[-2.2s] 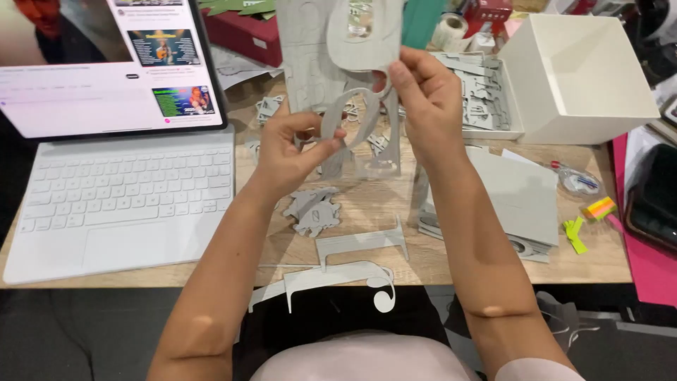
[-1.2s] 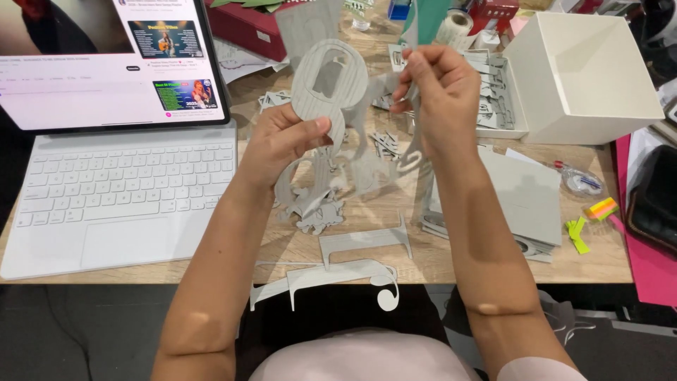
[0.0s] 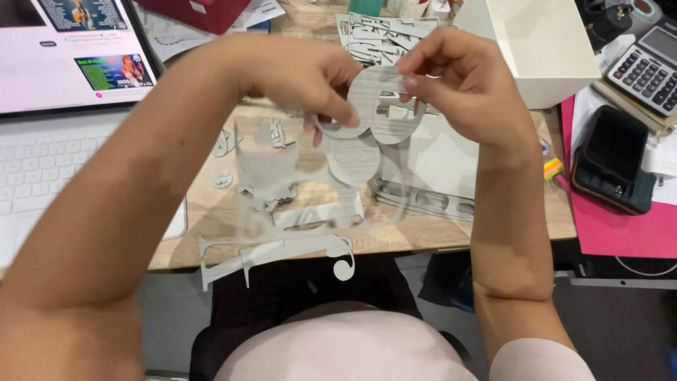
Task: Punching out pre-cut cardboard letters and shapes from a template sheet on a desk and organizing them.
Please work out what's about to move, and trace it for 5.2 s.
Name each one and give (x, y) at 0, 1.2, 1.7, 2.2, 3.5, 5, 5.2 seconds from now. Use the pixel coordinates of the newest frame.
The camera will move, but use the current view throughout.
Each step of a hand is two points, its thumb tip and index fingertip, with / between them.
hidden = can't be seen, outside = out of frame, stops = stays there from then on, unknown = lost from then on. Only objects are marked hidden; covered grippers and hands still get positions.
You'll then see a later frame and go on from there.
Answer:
grey pre-cut cardboard template sheet: (323, 180) (317, 233) (327, 231) (418, 159) (430, 163) stops
large cardboard letter g: (376, 104) (431, 120) (443, 106) (584, 87) (271, 133) (301, 239) (289, 244)
medium round cardboard letter: hidden hidden hidden hidden (318, 170) (354, 131) (350, 131)
left hand: (359, 123)/(346, 126) (296, 202)/(315, 193) (310, 199)/(335, 195) (413, 121)/(441, 121) (303, 150)/(292, 149) (308, 313)/(281, 243) (299, 316)/(305, 288)
right hand: (401, 78)/(401, 70) (472, 151)/(475, 124) (464, 128)/(472, 98) (580, 107)/(637, 72) (336, 143)/(325, 133) (366, 121)/(363, 108) (360, 121)/(357, 105)

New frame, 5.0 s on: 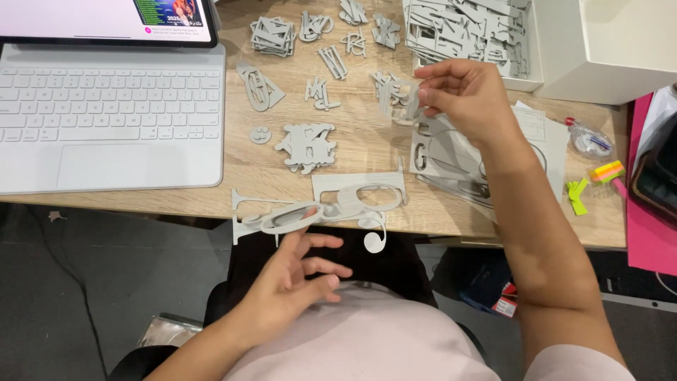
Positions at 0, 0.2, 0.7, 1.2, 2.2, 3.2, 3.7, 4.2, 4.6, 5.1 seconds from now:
medium round cardboard letter: (402, 102) (398, 101) (390, 99) (407, 51) (402, 65) (479, 17) (387, 84) (368, 94) (322, 94) (291, 65)
left hand: (334, 281)/(313, 208) (322, 282)/(330, 256) (295, 245)/(284, 193) (296, 235)/(286, 194) (252, 104)/(271, 58) (242, 95)/(265, 58) (238, 88)/(266, 60) (251, 64)/(271, 54) (288, 82)/(294, 73) (293, 79)/(296, 52)
right hand: (417, 92)/(416, 77) (411, 91)/(409, 73) (406, 89)/(402, 71) (428, 38)/(428, 20) (422, 54)/(423, 35) (502, 14)/outside (407, 76)/(401, 53) (389, 93)/(382, 68) (344, 97)/(337, 81) (412, 114)/(401, 92)

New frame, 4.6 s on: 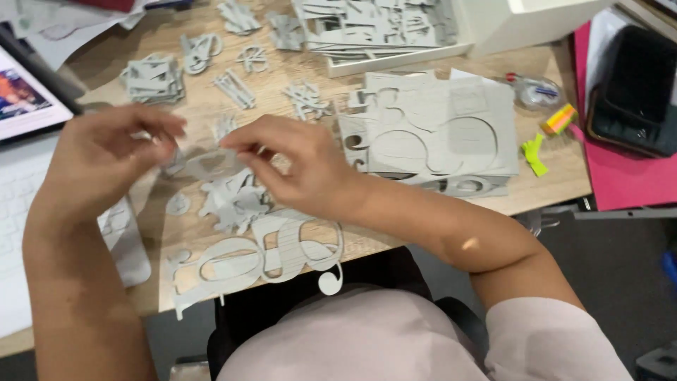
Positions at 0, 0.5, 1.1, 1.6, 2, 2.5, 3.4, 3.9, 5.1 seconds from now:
grey pre-cut cardboard template sheet: (428, 127) (428, 127) (429, 130) (386, 40) outside (341, 3) (448, 80) (418, 121) (418, 121)
medium round cardboard letter: (212, 164) (172, 124) (148, 101) (237, 108) hidden hidden (335, 92) (163, 129) (165, 126)
left hand: (176, 148)/(182, 131) (183, 140)/(176, 105) (152, 124)/(132, 82) (209, 121)/(242, 101) (340, 24)/(338, 17) (354, 24)/(348, 35) (340, 81)/(359, 90) (149, 140)/(144, 115) (150, 130)/(135, 106)
right hand: (241, 156)/(223, 145) (331, 139)/(312, 117) (448, 113)/(448, 72) (436, 22)/outside (380, 14)/outside (374, 27)/outside (481, 77)/(491, 69) (313, 105)/(324, 96) (160, 119)/(153, 95)

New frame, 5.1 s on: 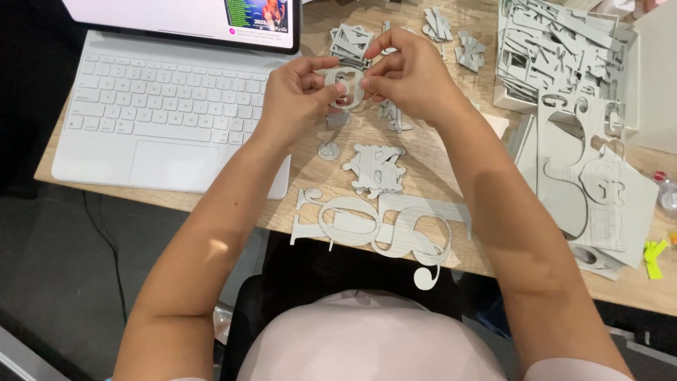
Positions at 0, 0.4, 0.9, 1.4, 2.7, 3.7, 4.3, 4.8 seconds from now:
left hand: (346, 87)/(340, 64) (344, 88)/(336, 63) (344, 89)/(338, 65) (344, 89)/(336, 65) (308, 74)/(316, 63) (316, 60)/(322, 58) (537, 187)/(543, 177) (563, 177)/(561, 164)
right hand: (361, 82)/(367, 61) (359, 85)/(368, 69) (360, 87)/(368, 70) (341, 91)/(348, 84) (400, 59)/(400, 68) (637, 193)/(661, 179) (588, 185)/(627, 174) (581, 179)/(608, 159)

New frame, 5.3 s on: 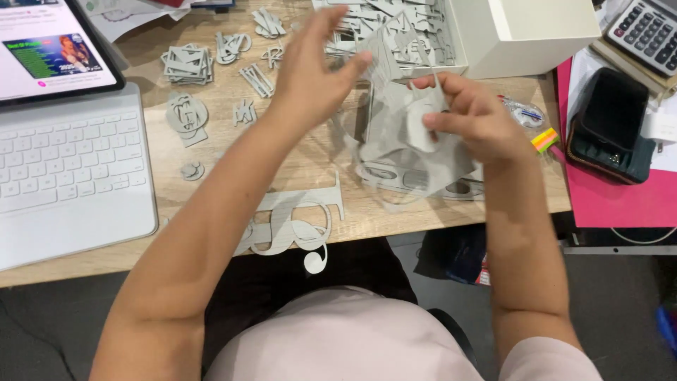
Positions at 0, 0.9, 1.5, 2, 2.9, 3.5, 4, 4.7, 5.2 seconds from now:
grey pre-cut cardboard template sheet: (407, 116) (381, 146) (396, 117) (396, 117) (388, 145) (391, 151) (386, 150) (379, 141) (379, 139)
tiny cardboard letter: hidden (356, 114) (216, 159) hidden hidden hidden hidden hidden hidden
small thin cardboard letter: hidden hidden hidden hidden (363, 113) (389, 114) (319, 61) (313, 62) (313, 62)
left hand: (372, 57)/(348, 11) (360, 115)/(364, 115) (363, 107)/(361, 107) (350, 99)/(358, 104) (356, 108)/(362, 115) (336, 106)/(347, 113) (370, 132)/(358, 118) stops
right hand: (426, 123)/(409, 91) (358, 117)/(359, 109) (220, 155)/(217, 162) (209, 104)/(203, 106) (357, 122)/(368, 107) (397, 107)/(403, 115) (317, 50)/(332, 52) (316, 50)/(313, 46) (315, 51)/(316, 43)

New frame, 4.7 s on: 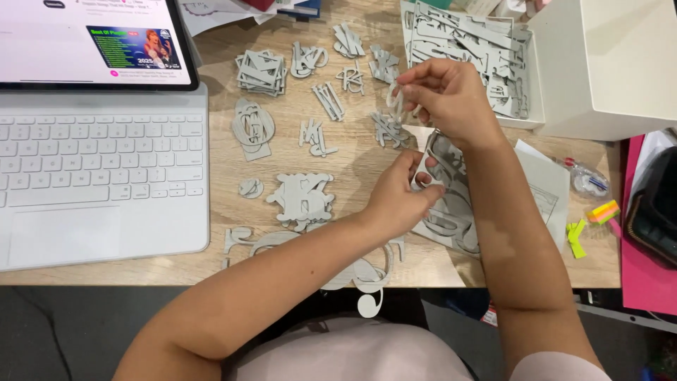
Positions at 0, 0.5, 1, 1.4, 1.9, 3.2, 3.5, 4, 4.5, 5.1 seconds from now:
grey pre-cut cardboard template sheet: (450, 196) (450, 194) (450, 195) (450, 193) (466, 196) (451, 152) (454, 152) (471, 154) (461, 156) (462, 160)
small thin cardboard letter: (396, 101) (395, 101) (402, 93) (407, 87) hidden hidden hidden hidden hidden hidden
left hand: (442, 186)/(432, 168) (441, 185)/(433, 170) (443, 185)/(436, 173) (443, 189)/(437, 174) (445, 185)/(441, 172) (447, 178)/(433, 179) (448, 169)/(442, 176) (466, 191)/(465, 173) (450, 175)/(442, 190) (453, 173)/(446, 187)
right hand: (402, 90)/(400, 86) (400, 91)/(402, 82) (411, 77)/(414, 76) (418, 72)/(420, 71) (510, 44)/(502, 36) (478, 176)/(517, 149) (478, 180)/(493, 158) (478, 195)/(502, 160) (468, 190)/(494, 165) (461, 195)/(495, 171)

